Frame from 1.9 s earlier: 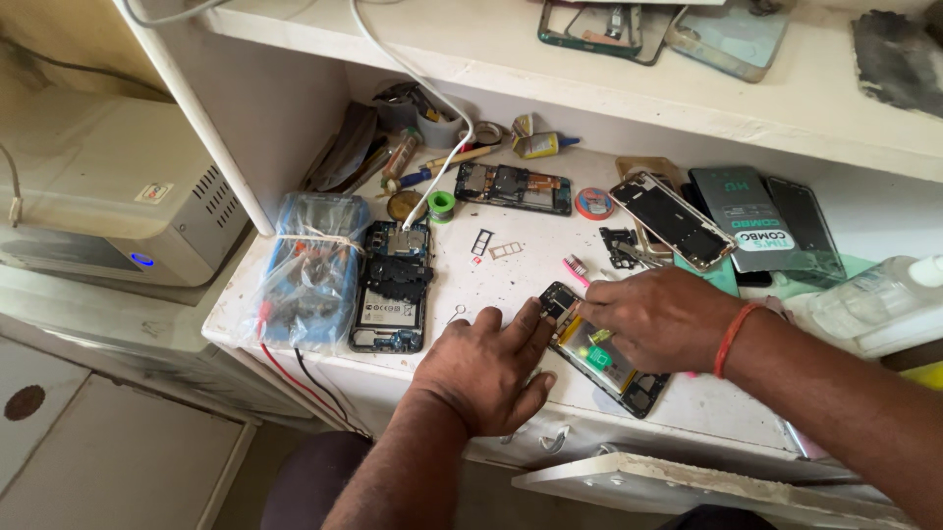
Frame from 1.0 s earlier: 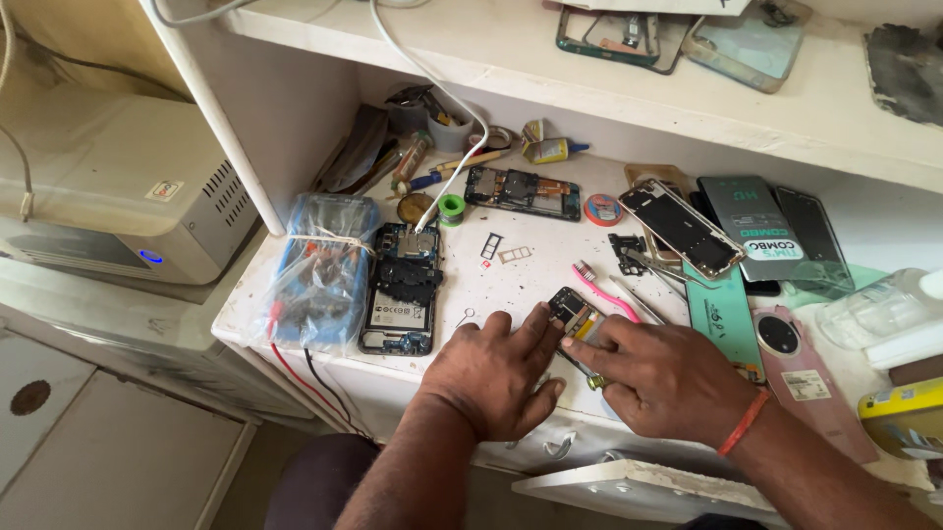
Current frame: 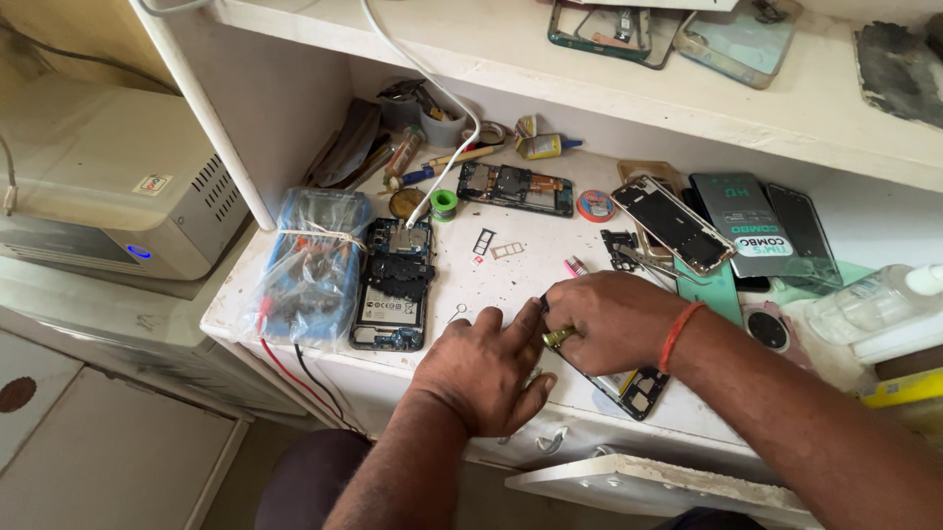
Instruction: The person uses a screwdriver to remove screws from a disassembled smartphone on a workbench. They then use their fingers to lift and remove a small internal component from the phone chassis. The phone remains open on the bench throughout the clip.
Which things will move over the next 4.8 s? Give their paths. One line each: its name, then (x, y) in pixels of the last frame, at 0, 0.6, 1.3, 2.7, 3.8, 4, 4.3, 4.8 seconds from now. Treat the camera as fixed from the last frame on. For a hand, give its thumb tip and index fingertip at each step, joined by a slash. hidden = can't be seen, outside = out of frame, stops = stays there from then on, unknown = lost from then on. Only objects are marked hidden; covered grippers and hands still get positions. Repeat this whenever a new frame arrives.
yellow-green screwdriver: (557, 337) (592, 353) (576, 360) (571, 360) (673, 308) (669, 304) (688, 322) (688, 322)
left hand: (544, 386)/(532, 337) (546, 383)/(539, 318) stops
right hand: (568, 342)/(570, 344) (603, 362)/(572, 337) (604, 370)/(566, 343) (595, 363)/(578, 351) (681, 327)/(679, 294) (672, 317)/(672, 291) (647, 371)/(650, 345) (589, 392)/(595, 369)

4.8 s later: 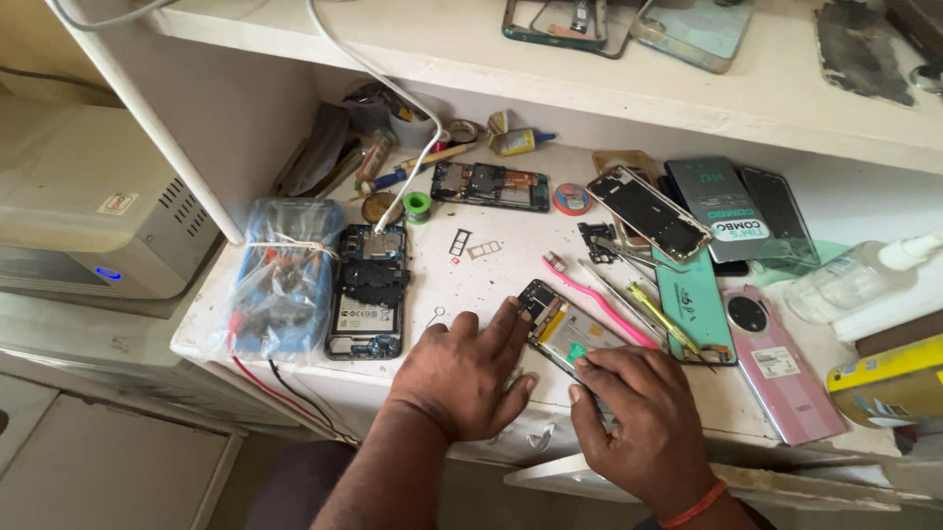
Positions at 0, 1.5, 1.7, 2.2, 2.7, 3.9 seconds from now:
left hand: (527, 382)/(520, 317) (530, 383)/(524, 320) (531, 383)/(521, 315) (525, 386)/(495, 353) stops
right hand: (574, 386)/(578, 363) (573, 329)/(567, 304) (562, 373)/(577, 316) (614, 317)/(614, 286) (629, 276)/(640, 262) (627, 275)/(633, 242)

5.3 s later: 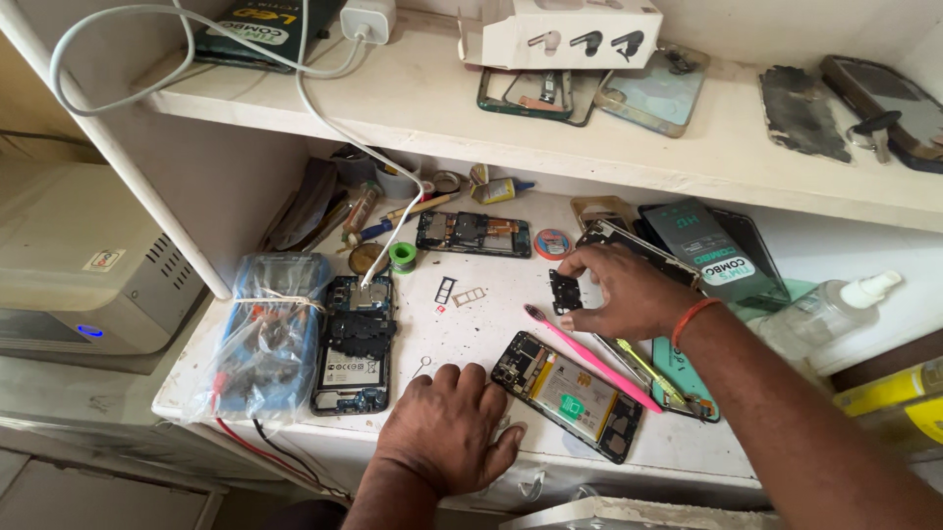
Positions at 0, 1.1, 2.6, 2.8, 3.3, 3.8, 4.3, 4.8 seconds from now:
small black plastic motherboard cover: (566, 291) (620, 269) (528, 364) stops
left hand: (516, 434)/(484, 410) (518, 431)/(487, 407) (518, 434)/(491, 404) (518, 434)/(489, 405) (518, 432)/(491, 404) (518, 435)/(489, 407) (519, 435)/(487, 406) (518, 433)/(497, 379)
right hand: (567, 327)/(567, 274) (594, 272)/(595, 267) (521, 390)/(544, 350) (521, 383)/(546, 344) (519, 386)/(537, 342) (525, 381)/(523, 343) (528, 388)/(511, 359) (538, 383)/(521, 362)

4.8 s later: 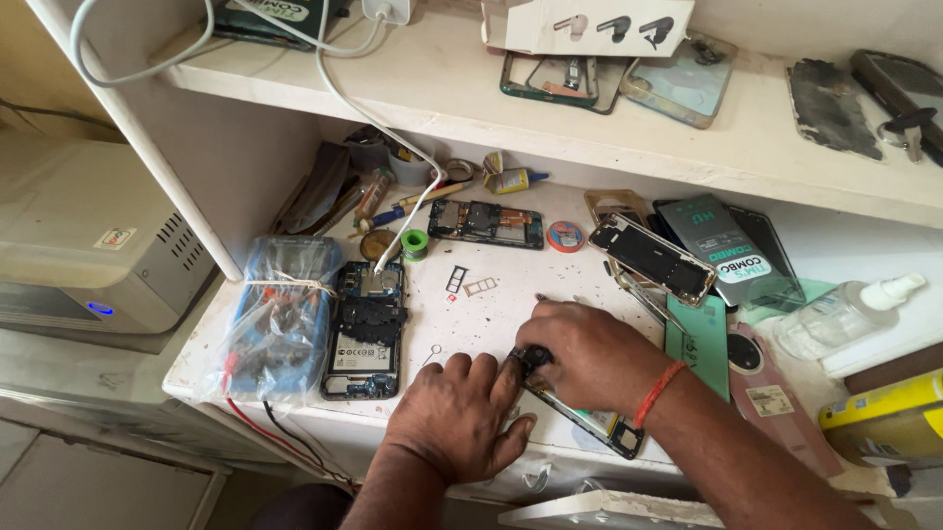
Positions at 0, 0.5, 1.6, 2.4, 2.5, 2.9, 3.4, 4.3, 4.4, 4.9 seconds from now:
left hand: (525, 425)/(505, 371) (525, 423)/(508, 383) (523, 426)/(502, 357) (525, 424)/(503, 354) stops
right hand: (546, 376)/(529, 354) (544, 349)/(531, 330) (546, 394)/(513, 347) (543, 393)/(530, 351) (541, 392)/(531, 349) (541, 392)/(520, 347) (544, 361)/(546, 327) (543, 365)/(551, 334) (542, 364)/(548, 335) (542, 362)/(536, 324)

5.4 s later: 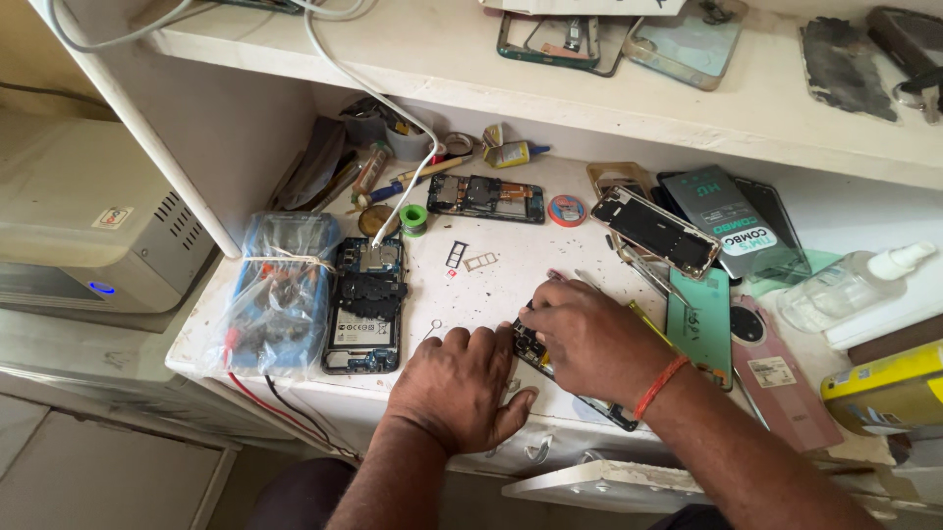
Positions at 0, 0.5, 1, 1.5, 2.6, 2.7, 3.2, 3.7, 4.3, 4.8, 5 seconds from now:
open smartphone with yellow-taped battery and green sticker: (579, 365) (579, 365) (579, 365) (579, 365) (573, 361) (573, 359) (570, 350) (574, 340) (584, 348) (588, 359) (586, 361)
left hand: (525, 399)/(498, 328) (521, 395)/(497, 329) (522, 389)/(493, 328) (523, 393)/(495, 326) (518, 390)/(496, 380) (517, 390)/(489, 392) (520, 363)/(487, 338) (530, 326)/(533, 336) (537, 338)/(533, 342) (533, 337)/(534, 355) (531, 337)/(535, 344)
right hand: (549, 337)/(523, 321) (547, 358)/(527, 325) (572, 336)/(542, 311) (573, 395)/(560, 358) (577, 390)/(575, 354) (579, 387)/(578, 353) (533, 378)/(556, 295) (541, 368)/(549, 287) (558, 322)/(555, 307) (540, 301)/(542, 300) (537, 300)/(540, 296)

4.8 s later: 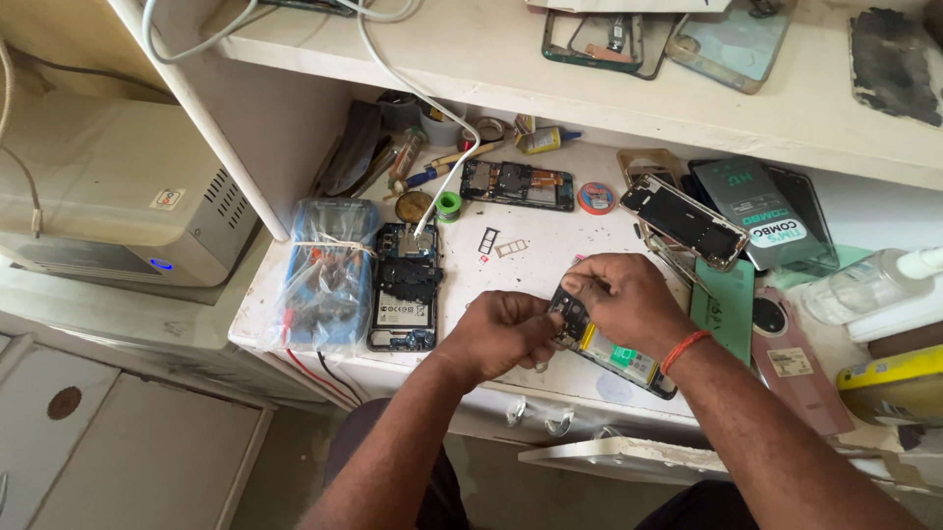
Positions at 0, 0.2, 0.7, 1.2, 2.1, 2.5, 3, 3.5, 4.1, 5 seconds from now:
small black plastic motherboard cover: (569, 314) (566, 313) (564, 304) (562, 309) (563, 307) (565, 305) (561, 307) (562, 307) (556, 322) (554, 329)
left hand: (559, 320)/(558, 337) (556, 320)/(559, 326) (554, 322)/(555, 328) (547, 344)/(558, 326) (544, 340)/(561, 324) (538, 335)/(556, 321) (542, 315)/(550, 314) (537, 316)/(552, 311) (531, 349)/(524, 330) (521, 364)/(524, 326)
right hand: (566, 285)/(567, 285) (563, 284)/(565, 281) (561, 316)/(565, 302) (569, 318)/(569, 307) (558, 338)/(568, 309) (556, 339)/(574, 305) (581, 315)/(568, 304) (582, 316)/(569, 308) (576, 321)/(573, 299) (563, 364)/(585, 310)

